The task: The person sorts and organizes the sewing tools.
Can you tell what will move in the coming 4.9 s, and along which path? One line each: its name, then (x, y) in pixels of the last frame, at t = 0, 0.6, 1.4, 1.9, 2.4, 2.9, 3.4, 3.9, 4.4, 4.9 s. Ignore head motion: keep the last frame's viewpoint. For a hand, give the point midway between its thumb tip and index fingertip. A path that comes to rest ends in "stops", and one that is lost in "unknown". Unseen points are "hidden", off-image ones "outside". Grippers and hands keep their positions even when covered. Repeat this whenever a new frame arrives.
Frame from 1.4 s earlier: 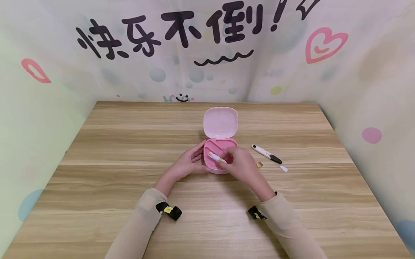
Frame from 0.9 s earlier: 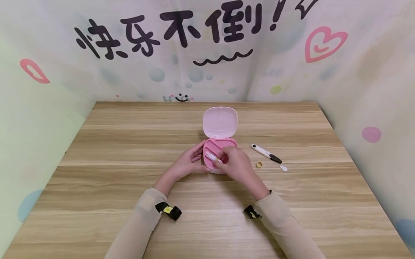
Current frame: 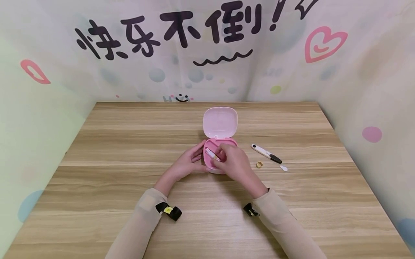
gold thimble ring: (259, 164) (259, 164) (259, 164) (259, 164) (259, 165) (257, 165) (256, 164) (249, 161) (235, 157) (222, 157)
right hand: (214, 159) (222, 161) (245, 158) (256, 163) (258, 165) (258, 165) (255, 165) (248, 161) (235, 159) (221, 161)

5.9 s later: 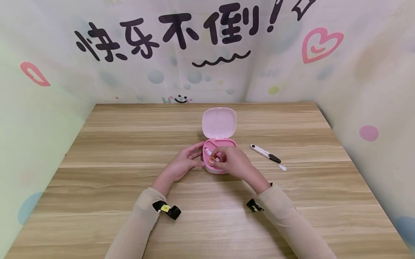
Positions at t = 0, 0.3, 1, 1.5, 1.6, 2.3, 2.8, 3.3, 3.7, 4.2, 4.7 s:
white and black thread snips: (266, 153) (266, 153) (266, 153) (266, 153) (266, 153) (266, 153) (263, 152) (264, 152) (264, 151) (260, 149) (248, 149)
right hand: (212, 162) (212, 163) (221, 159) (240, 154) (245, 153) (261, 152) (264, 154) (266, 156) (265, 154) (261, 151) (249, 152)

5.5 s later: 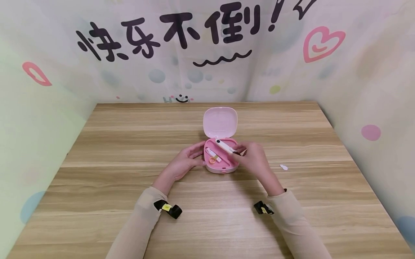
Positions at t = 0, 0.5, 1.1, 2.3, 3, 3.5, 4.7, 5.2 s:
white and black thread snips: (230, 150) (224, 150) (222, 150) stops
right hand: (231, 153) (225, 153) (223, 154) (231, 154) (250, 156) (264, 158) (283, 171) (280, 167)

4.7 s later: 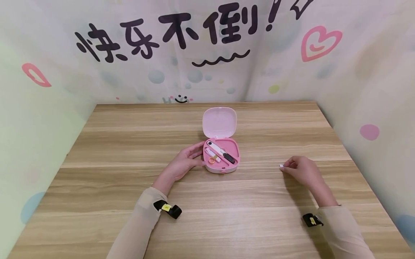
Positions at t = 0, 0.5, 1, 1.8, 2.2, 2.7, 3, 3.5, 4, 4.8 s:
small white needle threader: (282, 166) (279, 163) (270, 154) (247, 146) (236, 145) (230, 147) stops
left hand: (205, 152) (205, 151) (205, 152) (205, 152) (205, 152) (205, 152) (205, 151) (205, 151) (202, 146) (198, 122)
right hand: (282, 169) (280, 166) (269, 156) (248, 148) (237, 147) (231, 149) (230, 148) (233, 145) (234, 133) (236, 120)

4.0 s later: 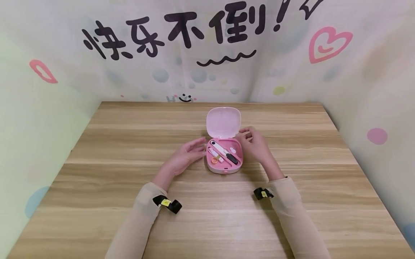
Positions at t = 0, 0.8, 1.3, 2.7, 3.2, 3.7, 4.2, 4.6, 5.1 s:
pink sewing box with hinged lid: (224, 144) (224, 144) (224, 143) (225, 146) (225, 149) (225, 152) stops
left hand: (205, 146) (202, 122) (206, 119) (209, 123) (209, 129) (211, 138) (210, 145) stops
right hand: (238, 134) (240, 120) (239, 121) (239, 123) (240, 130) (240, 140) (238, 146) (237, 148) (236, 149)

